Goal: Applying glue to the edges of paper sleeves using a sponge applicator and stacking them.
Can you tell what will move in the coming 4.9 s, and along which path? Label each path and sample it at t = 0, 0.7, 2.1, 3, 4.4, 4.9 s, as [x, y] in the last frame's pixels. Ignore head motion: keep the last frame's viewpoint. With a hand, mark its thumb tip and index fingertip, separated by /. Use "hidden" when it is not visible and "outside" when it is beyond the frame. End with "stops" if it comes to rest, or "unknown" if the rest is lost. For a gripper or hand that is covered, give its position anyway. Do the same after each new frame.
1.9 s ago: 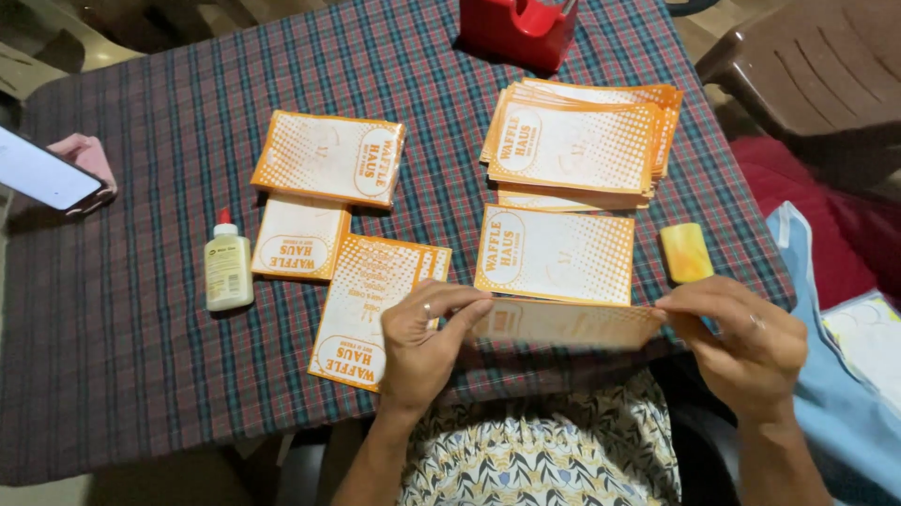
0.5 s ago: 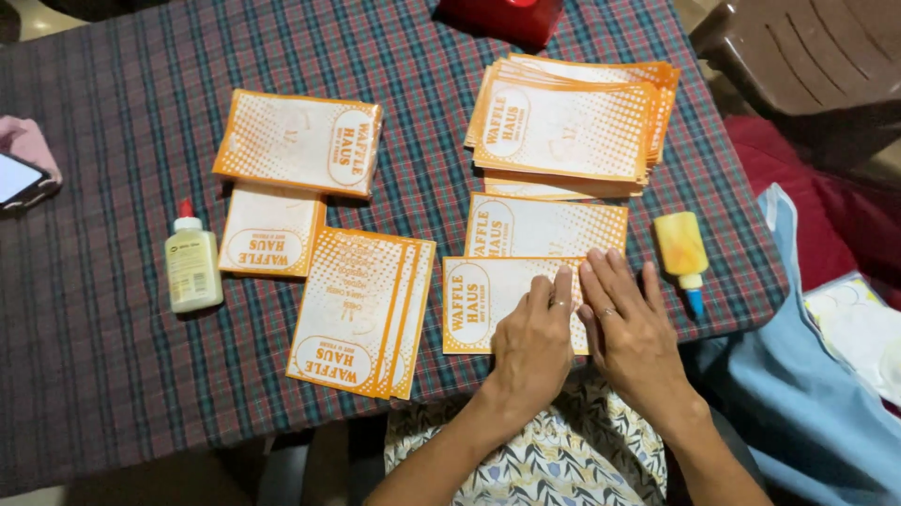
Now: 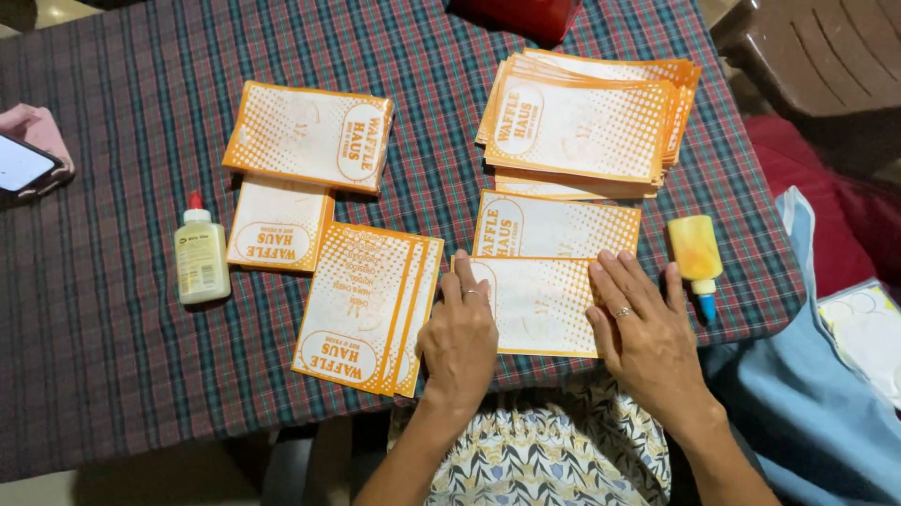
yellow glue bottle with blue nozzle: [695, 254] [695, 254] [695, 254] [695, 254] [683, 237] [682, 300]
orange and white Waffle Haus paper sleeve: [538, 306] [539, 332] [340, 299] stops
orange and white Waffle Haus paper sleeve: [559, 232] [559, 232] [550, 268] [545, 264] [547, 254] [548, 255]
left hand: [486, 286]/[460, 259] [508, 317]/[509, 312] [549, 302]/[538, 304] [575, 312]/[598, 276] [600, 317]/[583, 251] [608, 322]/[596, 238]
right hand: [593, 310]/[591, 266] [593, 300]/[584, 279] [677, 291]/[670, 268] [670, 306]/[657, 252] [679, 243]/[709, 224] [680, 305]/[699, 288]

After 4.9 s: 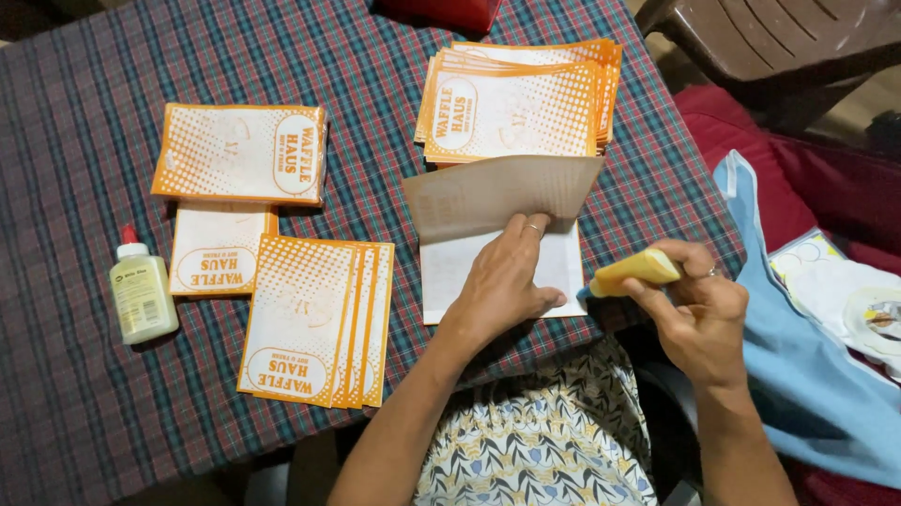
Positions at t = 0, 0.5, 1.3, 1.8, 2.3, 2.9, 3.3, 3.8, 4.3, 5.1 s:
yellow glue bottle with blue nozzle: [632, 274] [613, 297] [487, 316] [647, 247] stops
orange and white Waffle Haus paper sleeve: [501, 246] [500, 244] [501, 234] [504, 268] [501, 267] [502, 268] [495, 271] [501, 276] [506, 296] [295, 318]
orange and white Waffle Haus paper sleeve: [511, 114] [511, 114] [511, 114] [511, 114] [511, 114] [511, 114] [511, 114] [511, 114] [511, 114] [524, 132]
left hand: [567, 304]/[546, 224] [548, 260]/[553, 226] [540, 230]/[549, 232] [563, 354]/[566, 349] [453, 323]/[476, 311] [451, 330]/[474, 308] [559, 279]/[556, 236] [503, 273]/[435, 214] [475, 269]/[471, 269] [333, 301]/[315, 295]
right hand: [630, 279]/[646, 260] [612, 306]/[630, 283] [485, 324]/[495, 295] [646, 237]/[663, 203] [587, 315]/[576, 301] [566, 308]/[563, 288] [580, 310]/[552, 232] [549, 312]/[549, 227] [553, 225]/[542, 224] [567, 144]/[574, 173]

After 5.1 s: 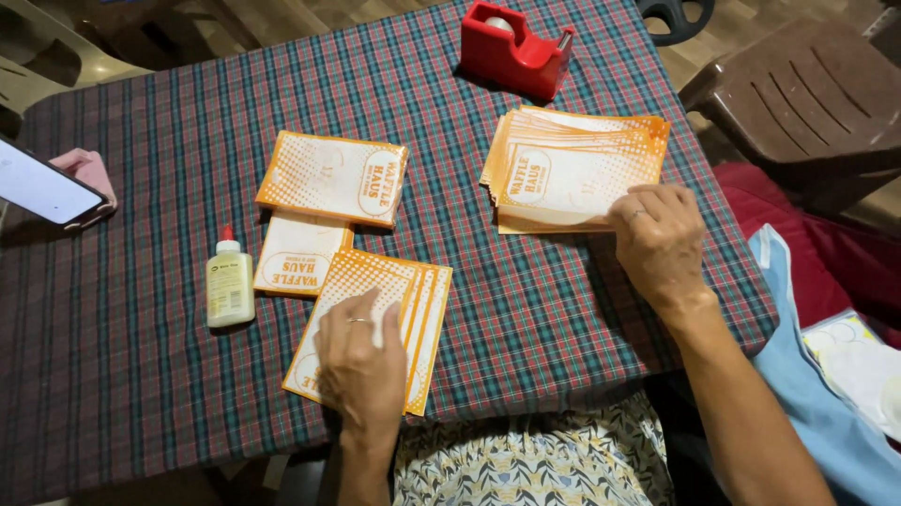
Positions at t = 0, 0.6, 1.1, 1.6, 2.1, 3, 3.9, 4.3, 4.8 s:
yellow glue bottle with blue nozzle: [685, 295] [685, 295] [685, 295] [685, 295] [676, 296] [662, 281] [673, 330] [664, 343] [546, 343]
orange and white Waffle Haus paper sleeve: [358, 320] [342, 335] stops
orange and white Waffle Haus paper sleeve: [580, 183] [552, 298] [545, 302] [544, 301] [541, 300] [547, 273] [545, 278] [546, 276] [548, 283]
left hand: [394, 309]/[379, 302] [527, 331]/[520, 320] [512, 290]/[520, 280] [566, 345]/[586, 326] [573, 316]/[576, 278] [589, 315]/[584, 261] [599, 323]/[585, 267] [580, 298]/[579, 276] [566, 286]/[571, 291]
right hand: [617, 196]/[621, 222] [587, 347]/[601, 297] [617, 342]/[608, 321] [646, 343]/[615, 292] [683, 306]/[696, 282] [659, 288]/[681, 266] [675, 340]/[692, 318] [664, 354]/[688, 335] [542, 350]/[550, 334]

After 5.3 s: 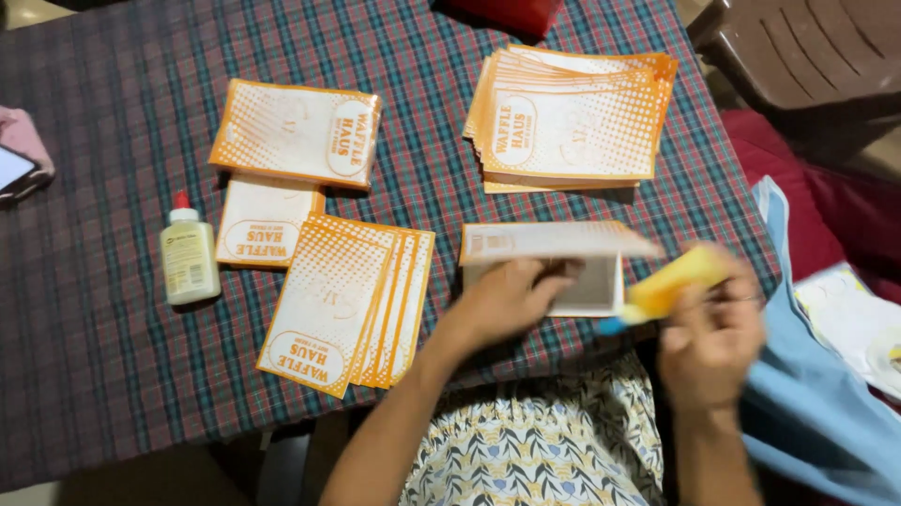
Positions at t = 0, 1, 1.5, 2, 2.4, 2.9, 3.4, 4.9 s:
yellow glue bottle with blue nozzle: [669, 285] [684, 271] stops
orange and white Waffle Haus paper sleeve: [545, 259] [542, 265] [542, 265] [540, 269] [592, 302] [577, 354] [578, 320] [527, 284]
left hand: [568, 282]/[575, 273] [498, 312]/[506, 291] [484, 299]/[487, 273] [578, 336]/[574, 296] [534, 308]/[528, 304] [511, 334]/[510, 307] [485, 304]/[492, 301] [521, 299]/[549, 241]
right hand: [690, 281]/[699, 253] [616, 318]/[607, 301] [617, 323]/[605, 306] [616, 332]/[603, 305] [687, 305]/[689, 291] [669, 332]/[673, 315] [682, 309]/[687, 304] [583, 302]/[583, 260]

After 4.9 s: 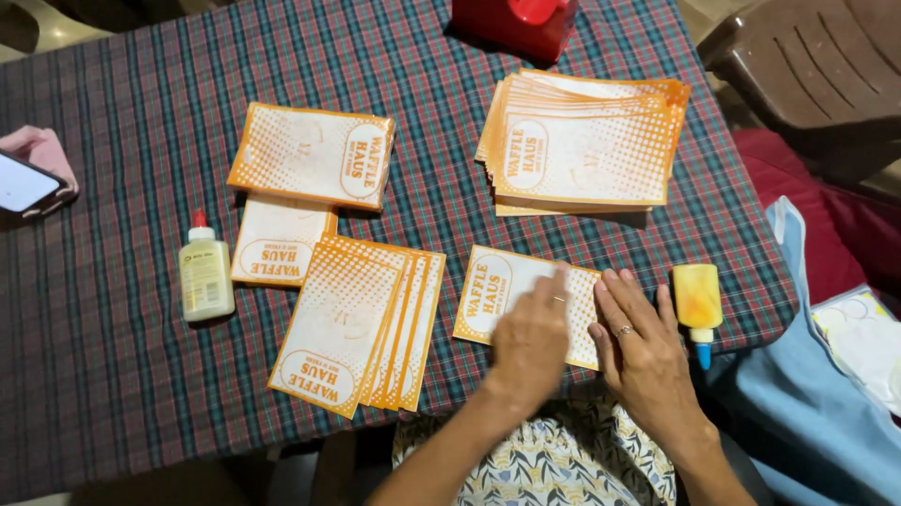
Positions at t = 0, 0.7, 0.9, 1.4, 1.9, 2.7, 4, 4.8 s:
yellow glue bottle with blue nozzle: [698, 302] [698, 302] [698, 302] [698, 302] [698, 302] [698, 302] [691, 270] [669, 268]
orange and white Waffle Haus paper sleeve: [538, 306] [546, 319] [555, 326] [352, 307] [335, 322] stops
orange and white Waffle Haus paper sleeve: [584, 159] [584, 159] [584, 159] [587, 158] [542, 274] [543, 312] [535, 268] [539, 289]
left hand: [532, 321]/[560, 263] [501, 289]/[505, 253] [527, 303]/[521, 299] [309, 300]/[278, 286] [534, 342]/[512, 306] [513, 299]/[509, 297] [591, 292]/[589, 250] [588, 327]/[572, 293]
right hand: [595, 327]/[595, 285] [589, 307]/[610, 290] [623, 301]/[601, 283] [633, 190]/[619, 182] [595, 295]/[585, 308] [622, 325]/[595, 324] [681, 277]/[713, 254] [655, 275]/[679, 258]

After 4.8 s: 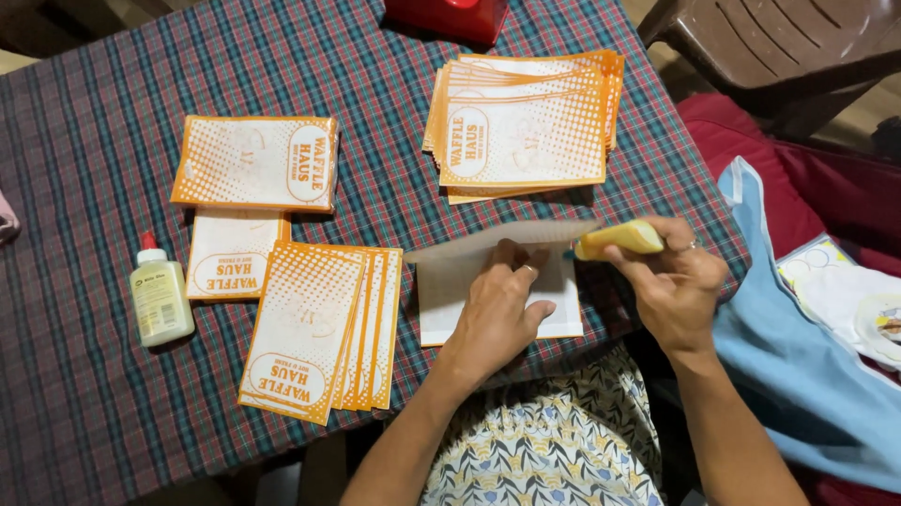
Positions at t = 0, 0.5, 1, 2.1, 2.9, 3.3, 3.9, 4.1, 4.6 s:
yellow glue bottle with blue nozzle: [618, 240] [634, 302] [578, 332] [648, 273] stops
orange and white Waffle Haus paper sleeve: [498, 275] [496, 276] [495, 264] [496, 289] [495, 291] [496, 289] [488, 292] stops
left hand: [550, 308]/[532, 276] [551, 308]/[532, 269] [531, 283]/[545, 269] [566, 381]/[558, 373] [478, 338]/[489, 324] [462, 326]/[467, 303] [548, 317]/[541, 270] [519, 303]/[519, 255] [524, 326]/[438, 251]
right hand: [608, 249]/[628, 230] [633, 312]/[648, 291] [570, 341]/[578, 319] [645, 257]/[663, 233] [574, 341]/[560, 322] [562, 338]/[560, 315] [563, 331]/[554, 255] [562, 330]/[554, 255] [557, 335]/[554, 251]

